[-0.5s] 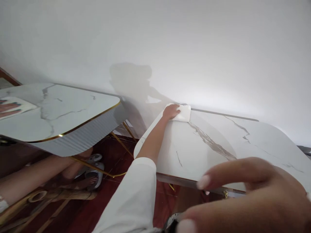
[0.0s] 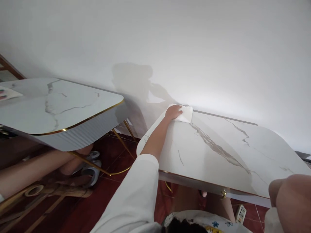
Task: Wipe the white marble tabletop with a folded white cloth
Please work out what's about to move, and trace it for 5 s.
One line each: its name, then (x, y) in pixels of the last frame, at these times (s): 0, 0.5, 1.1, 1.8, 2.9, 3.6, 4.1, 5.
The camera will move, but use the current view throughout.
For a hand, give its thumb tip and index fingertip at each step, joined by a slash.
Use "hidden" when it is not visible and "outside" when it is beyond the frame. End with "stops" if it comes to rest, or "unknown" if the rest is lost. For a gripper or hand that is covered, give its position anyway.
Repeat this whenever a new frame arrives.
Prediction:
folded white cloth: (180, 113) (180, 113) (179, 111) (158, 134) (172, 121) (181, 112) (186, 115) (165, 141)
left hand: (182, 111)/(182, 107) (182, 111)/(182, 107) (179, 108)/(181, 106) (159, 132)/(163, 124) (172, 116)/(176, 115) (181, 108)/(183, 108) (187, 111)/(190, 109) (167, 136)/(172, 129)

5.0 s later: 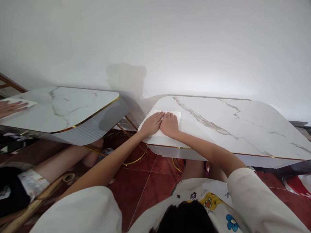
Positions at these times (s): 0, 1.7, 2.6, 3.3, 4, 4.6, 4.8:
folded white cloth: (161, 124) (162, 122) (163, 122) (168, 116) (170, 100) (159, 110) (152, 120)
right hand: (164, 120)/(165, 114) (166, 120)/(166, 116) (167, 120)/(166, 116) (168, 113)/(166, 112) (169, 96)/(168, 96) (158, 107)/(160, 103) (152, 116)/(154, 110)

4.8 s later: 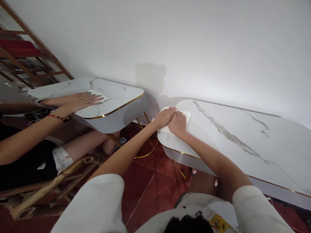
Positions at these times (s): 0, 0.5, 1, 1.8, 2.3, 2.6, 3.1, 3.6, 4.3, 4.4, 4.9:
folded white cloth: (172, 121) (171, 138) (190, 121) (193, 105) (200, 106) (199, 110) (190, 123) (183, 136) (203, 123) (202, 120) (201, 109)
left hand: (174, 115)/(177, 110) (173, 129)/(176, 123) (191, 114)/(192, 116) (193, 100)/(194, 101) (203, 101)/(204, 101) (202, 105)/(204, 104) (192, 116)/(195, 114) (186, 128)/(189, 125) (205, 117)/(205, 117) (204, 114)/(205, 114) (202, 103)/(203, 103)
right hand: (173, 117)/(175, 111) (174, 134)/(174, 125) (193, 117)/(190, 114) (195, 102)/(193, 102) (204, 103)/(203, 101) (201, 108)/(203, 104) (192, 120)/(194, 114) (187, 133)/(187, 125) (207, 120)/(203, 118) (206, 117)/(202, 115) (204, 105)/(201, 104)

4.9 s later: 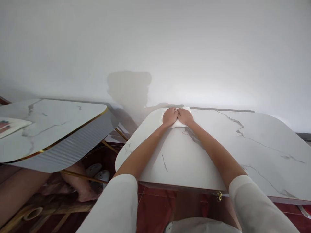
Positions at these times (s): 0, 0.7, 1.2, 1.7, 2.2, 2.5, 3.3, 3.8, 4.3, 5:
folded white cloth: (176, 117) (187, 114) (188, 121) (182, 134) (178, 153) (183, 158) (188, 126) (187, 114) (193, 113) (197, 121)
left hand: (175, 111)/(178, 111) (187, 108)/(189, 107) (188, 114)/(190, 112) (183, 126)/(186, 123) (177, 143)/(182, 139) (182, 150)/(185, 143) (187, 122)/(188, 119) (187, 111)/(188, 109) (194, 110)/(194, 108) (197, 117)/(199, 115)
right hand: (179, 113)/(176, 111) (189, 110)/(188, 108) (190, 117)/(189, 115) (185, 131)/(184, 125) (180, 149)/(179, 139) (187, 154)/(182, 143) (190, 122)/(186, 117) (190, 111)/(187, 108) (197, 110)/(194, 107) (201, 118)/(199, 113)

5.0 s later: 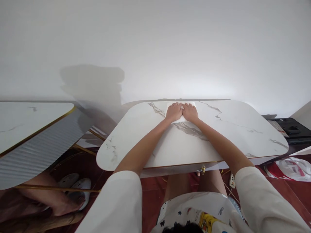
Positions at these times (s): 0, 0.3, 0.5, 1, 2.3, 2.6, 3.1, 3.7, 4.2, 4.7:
folded white cloth: (181, 112) (179, 118) (178, 122) (174, 142) (182, 111) (182, 106) (187, 104) (191, 109) (190, 121) (191, 141)
left hand: (180, 108)/(183, 106) (179, 114)/(181, 111) (177, 118)/(180, 114) (173, 137)/(175, 128) (182, 108)/(184, 105) (181, 103)/(183, 101) (187, 101)/(189, 99) (190, 107)/(192, 102) (189, 117)/(190, 113) (193, 137)/(192, 127)
right hand: (184, 109)/(182, 104) (182, 114)/(181, 109) (180, 120)/(180, 113) (177, 139)/(175, 129) (186, 107)/(182, 104) (185, 103)/(182, 100) (191, 101)/(188, 98) (194, 107)/(192, 103) (193, 117)/(190, 112) (197, 138)/(191, 128)

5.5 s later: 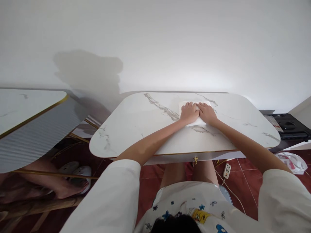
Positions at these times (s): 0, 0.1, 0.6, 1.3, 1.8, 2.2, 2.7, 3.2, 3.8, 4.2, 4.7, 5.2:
folded white cloth: (195, 113) (193, 109) (190, 99) (193, 97) (198, 102) (199, 110) (199, 123) (201, 135) (204, 112) (201, 103) (200, 97) (205, 98)
left hand: (196, 110)/(198, 106) (195, 106)/(196, 103) (190, 96)/(192, 93) (193, 94)/(195, 92) (197, 100)/(199, 96) (199, 108)/(201, 104) (199, 120)/(200, 113) (205, 132)/(204, 122) (208, 109)/(207, 106) (203, 100)/(203, 97) (204, 94)/(203, 93) (207, 96)/(208, 94)
right hand: (200, 110)/(196, 104) (198, 106)/(194, 101) (194, 95)/(191, 92) (197, 94)/(194, 91) (201, 100)/(199, 96) (202, 108)/(201, 103) (203, 120)/(201, 113) (208, 131)/(203, 122) (210, 109)/(205, 104) (206, 100)/(202, 96) (206, 95)/(202, 92) (211, 96)/(207, 93)

